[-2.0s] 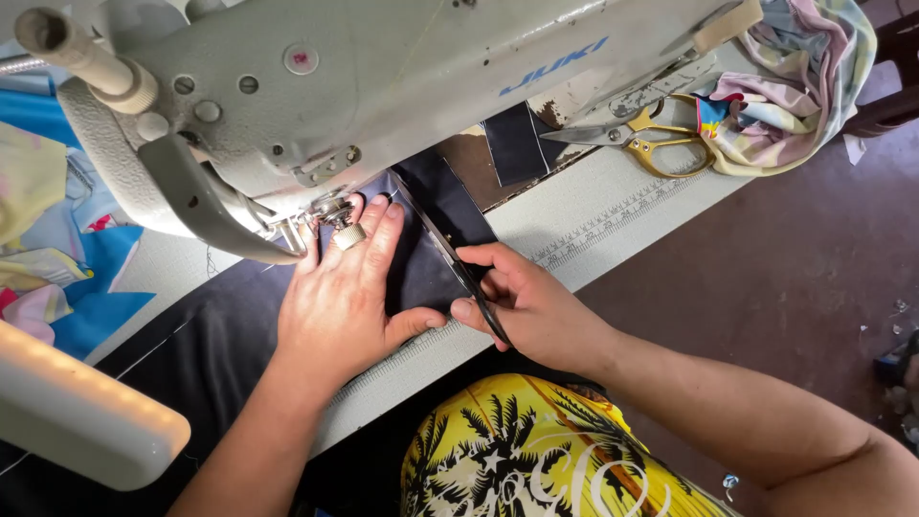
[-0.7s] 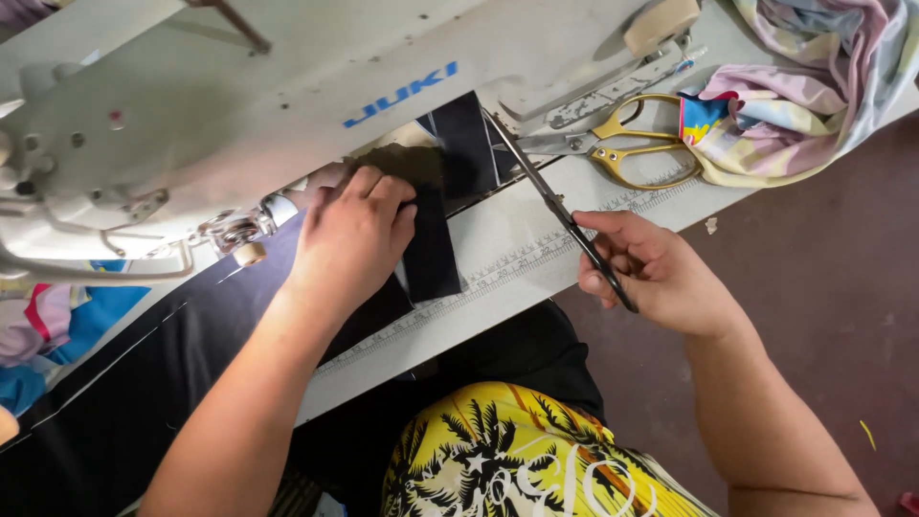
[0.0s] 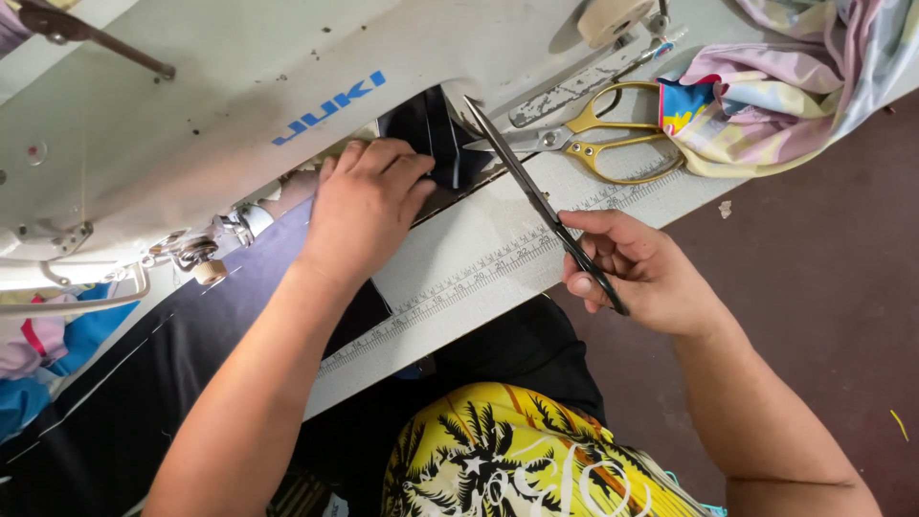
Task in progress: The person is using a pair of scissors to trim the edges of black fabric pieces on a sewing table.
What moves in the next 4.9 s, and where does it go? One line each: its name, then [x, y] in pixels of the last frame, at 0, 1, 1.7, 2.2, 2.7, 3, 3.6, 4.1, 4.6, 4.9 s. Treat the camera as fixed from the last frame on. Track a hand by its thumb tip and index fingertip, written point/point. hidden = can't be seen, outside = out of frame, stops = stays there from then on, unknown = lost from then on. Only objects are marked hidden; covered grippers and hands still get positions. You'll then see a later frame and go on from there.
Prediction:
black-handled scissors: [546, 210] [535, 215] [428, 198] [468, 212] stops
long black fabric with chalk line: [179, 359] [179, 359] [227, 340] [222, 349] [228, 374] [223, 378] [217, 343] [211, 332] [215, 325] [215, 325]
small black fabric strip: [435, 144] [409, 158] stops
left hand: [429, 184]/[424, 162] [347, 258]/[346, 225] [71, 426]/[47, 412] [77, 412]/[53, 396] [89, 423]/[59, 409] [202, 399]/[150, 350] [216, 357]/[164, 306] [209, 351]/[157, 298] [219, 350]/[167, 297] [220, 350]/[168, 297]
right hand: [573, 285]/[560, 221] [568, 294]/[559, 229] [443, 264]/[419, 213] [373, 356]/[345, 290] [402, 377]/[372, 303] [378, 339]/[348, 267] [372, 295]/[348, 222] [369, 285]/[344, 214] [379, 281]/[351, 212] [379, 282]/[352, 211]

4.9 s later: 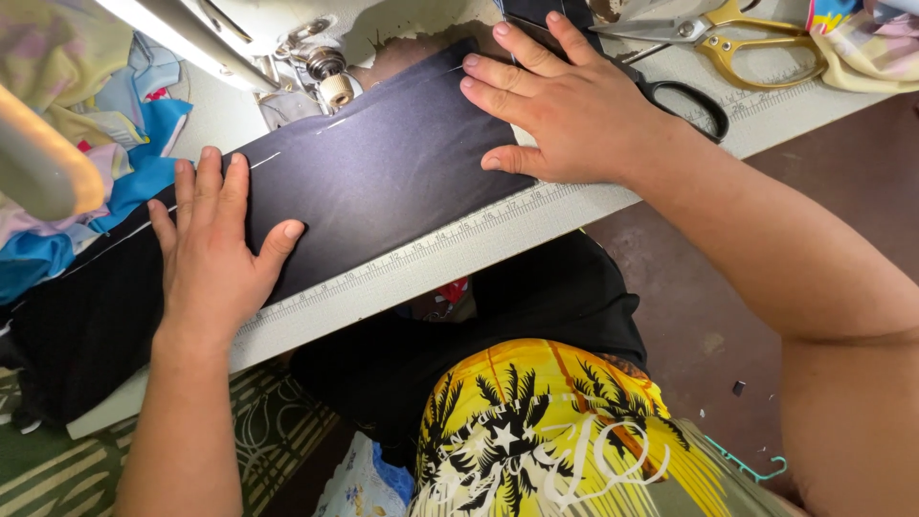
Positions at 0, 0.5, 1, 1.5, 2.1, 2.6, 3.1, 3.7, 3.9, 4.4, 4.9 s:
black-handled scissors: [633, 78] [633, 78] [624, 74] [632, 69] [650, 224] [589, 302] [574, 301] [527, 264] [528, 261] [515, 253] [516, 257]
long black fabric with chalk line: [284, 201] [281, 202] [233, 239] [254, 226] [264, 219] [276, 204] [267, 195] [260, 182] [257, 182] [254, 179] [258, 175]
left hand: [295, 223]/[238, 160] [293, 214]/[242, 161] [405, 176]/[385, 130] [440, 171]/[437, 117] [440, 153]/[447, 102] [444, 159]/[446, 113] [444, 155]/[447, 107] [438, 144]/[445, 107] [435, 145]/[444, 108] [433, 143]/[442, 108] [430, 143]/[437, 83]
right hand: [487, 161]/[464, 81] [582, 114]/[592, 56] [669, 131]/[663, 106] [688, 139]/[645, 85] [691, 304]/[670, 211] [624, 388]/[610, 312] [602, 381]/[594, 325] [548, 341]/[540, 289] [547, 335]/[542, 281] [529, 327]/[525, 271] [526, 331]/[526, 277]

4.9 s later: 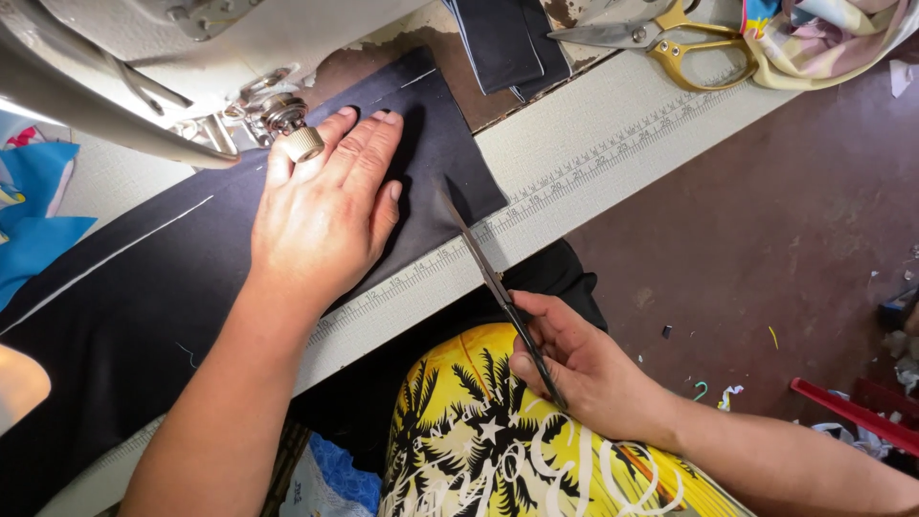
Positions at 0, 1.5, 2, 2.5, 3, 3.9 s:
black-handled scissors: [497, 287] [499, 284] [502, 284] [488, 269] [492, 268] [477, 243]
left hand: [395, 183]/[397, 118] [394, 184]/[392, 112] [387, 188]/[378, 108] [386, 188]/[373, 106] [390, 188]/[367, 101] [380, 184]/[360, 103]
right hand: [517, 362]/[506, 303] [527, 359]/[513, 299] [526, 356]/[515, 298] [503, 336]/[499, 279] [512, 341]/[502, 286] [486, 308]/[490, 253]

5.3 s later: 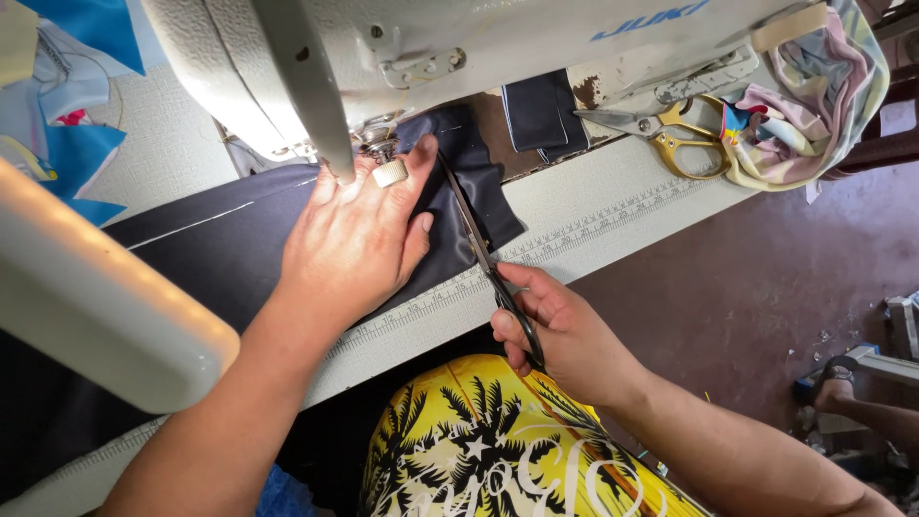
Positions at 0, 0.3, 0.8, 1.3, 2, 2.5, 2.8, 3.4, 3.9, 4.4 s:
black-handled scissors: [485, 261] [483, 249] [483, 248] [481, 240] [481, 234] [479, 230] [474, 217] [617, 182] [649, 192] [678, 203]
long black fabric with chalk line: [247, 266] [246, 261] [252, 259] [252, 259] [249, 257] [248, 261] [252, 262] [271, 309] [292, 318] [280, 344]
small black fabric strip: hidden hidden hidden hidden [480, 166] [480, 166] [480, 166] [480, 166] [538, 229] [553, 123]
left hand: [423, 218]/[425, 143] [425, 219]/[426, 145] [423, 221]/[421, 143] [425, 222]/[421, 139] [428, 222]/[418, 137] [427, 223]/[418, 139] [427, 223]/[417, 145] [446, 191]/[448, 138] [535, 215]/[517, 206] [454, 283]/[440, 250]
right hand: [497, 319]/[492, 269] [495, 303]/[487, 257] [492, 301]/[487, 255] [490, 299]/[488, 251] [484, 283]/[482, 235] [482, 272]/[482, 225] [475, 261]/[476, 213] [641, 246]/[627, 196] [667, 264]/[668, 208] [690, 252]/[690, 226]

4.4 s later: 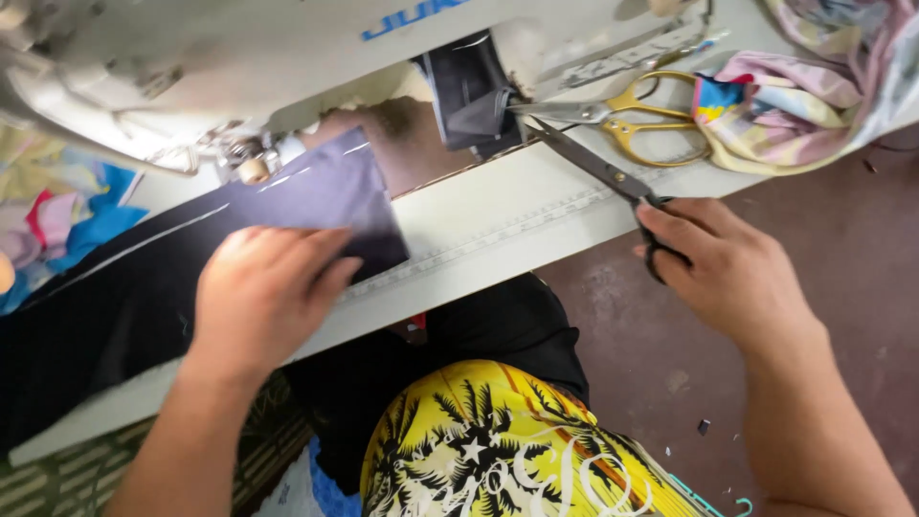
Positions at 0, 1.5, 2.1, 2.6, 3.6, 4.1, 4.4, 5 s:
black-handled scissors: [632, 188] [597, 170] [597, 170] [597, 170] [640, 167] [648, 165] [648, 167] [624, 262]
long black fabric with chalk line: [172, 294] [200, 292] [213, 301] [230, 285] [227, 267] [213, 273] [198, 280] [190, 294]
left hand: [354, 262]/[344, 233] [158, 312]/[97, 259] [66, 356]/[10, 318] [270, 297]/[253, 249] [408, 242]/[399, 160] [405, 244]/[396, 160] [401, 252]/[390, 160] [368, 262]/[372, 199]
right hand: [648, 242]/[643, 212] [451, 350]/[436, 268] [420, 273]/[410, 196] [571, 195]/[600, 144] [648, 192]/[661, 170] [686, 216]/[678, 177] [682, 240]/[680, 180] [650, 343]/[642, 279]

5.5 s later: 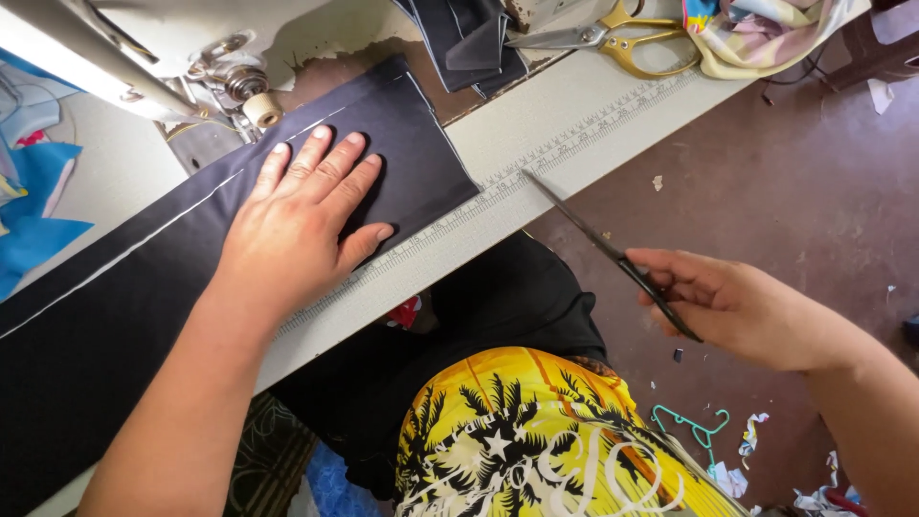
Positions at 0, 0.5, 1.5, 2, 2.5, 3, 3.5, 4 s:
black-handled scissors: [612, 253] [595, 264] [481, 286] [472, 277] [474, 278] [475, 273] [462, 252] [461, 251]
long black fabric with chalk line: [201, 266] [201, 272] [195, 263] [190, 259] [197, 244] [190, 256] [181, 257] [181, 255]
left hand: [386, 229]/[376, 158] [395, 230]/[380, 154] [371, 226]/[362, 164] [377, 235]/[362, 164] [385, 249]/[359, 153] [386, 250]/[357, 150] [389, 257]/[355, 145] [389, 261]/[354, 145]
right hand: [661, 314]/[627, 257] [644, 321]/[608, 270] [514, 355]/[496, 306] [499, 346]/[487, 289] [503, 350]/[492, 290] [501, 340]/[493, 286] [484, 315]/[478, 265] [490, 319]/[480, 264]

